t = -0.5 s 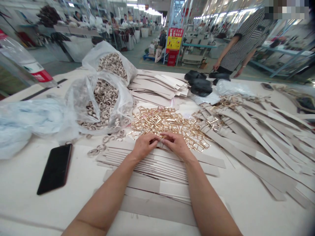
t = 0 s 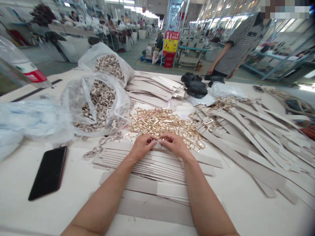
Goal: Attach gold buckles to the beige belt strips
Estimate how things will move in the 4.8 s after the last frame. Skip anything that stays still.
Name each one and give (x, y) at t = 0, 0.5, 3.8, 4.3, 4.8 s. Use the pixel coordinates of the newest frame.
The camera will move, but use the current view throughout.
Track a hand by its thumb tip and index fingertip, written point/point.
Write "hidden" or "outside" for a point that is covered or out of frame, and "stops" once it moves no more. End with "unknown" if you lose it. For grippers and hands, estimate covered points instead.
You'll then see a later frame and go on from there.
beige belt strip: (158, 144) (163, 143) outside hidden hidden
beige belt strip: (155, 211) (155, 211) (155, 211) (155, 211) (182, 206)
right hand: (161, 141)/(160, 139) (159, 141)/(164, 143) outside (273, 166)/(275, 149) (214, 206)/(217, 192)

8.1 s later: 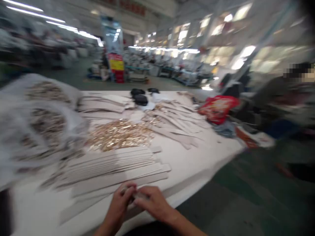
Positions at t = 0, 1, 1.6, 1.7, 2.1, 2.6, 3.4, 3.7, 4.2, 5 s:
beige belt strip: (142, 196) (135, 178) (136, 173) (134, 171) (134, 177) (138, 175) (135, 175) (152, 164) (153, 164) (162, 163)
small beige keeper loop: hidden (46, 178) (89, 163) (107, 167) (126, 168) (131, 169) (141, 174) (155, 164) hidden hidden
left hand: (150, 188)/(150, 182) (49, 173)/(55, 171) (89, 163)/(88, 162) (108, 165)/(106, 165) (128, 166)/(126, 167) (132, 174)/(133, 166) (138, 175)/(132, 164) (128, 152)/(130, 148) (129, 142)/(129, 142) (143, 154)/(144, 153)
right hand: (133, 208)/(133, 201) (135, 175)/(136, 178) (135, 173)/(134, 171) (135, 173)/(133, 170) (140, 181)/(135, 175) (143, 178)/(138, 178) (135, 181)/(135, 169) (150, 166)/(150, 163) (152, 164)/(151, 162) (161, 162)/(158, 159)

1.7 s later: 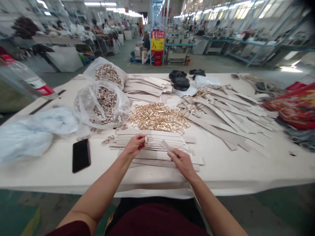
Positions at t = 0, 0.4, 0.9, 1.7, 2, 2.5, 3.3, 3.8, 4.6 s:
beige belt strip: (170, 150) (170, 154) (173, 154) (170, 154) (187, 150) (186, 151) (200, 150) (197, 174) (192, 175)
small beige keeper loop: (146, 139) (162, 145) (167, 148) (175, 156) (189, 151) hidden hidden hidden hidden
gold buckle: hidden hidden hidden hidden hidden hidden (180, 138) (187, 160) (185, 154)
left hand: (147, 138)/(145, 137) (165, 144)/(162, 144) (167, 152)/(169, 145) (172, 155)/(166, 144) (165, 132)/(165, 128) (163, 123)/(164, 123) (183, 137)/(182, 137) (194, 158)/(194, 158) (191, 156)/(195, 154)
right hand: (170, 153)/(166, 148) (174, 161)/(170, 154) (177, 159)/(172, 157) (170, 159)/(170, 149) (184, 151)/(183, 148) (185, 149)/(184, 147) (201, 152)/(196, 147) (195, 170)/(186, 163) (189, 166)/(186, 164)

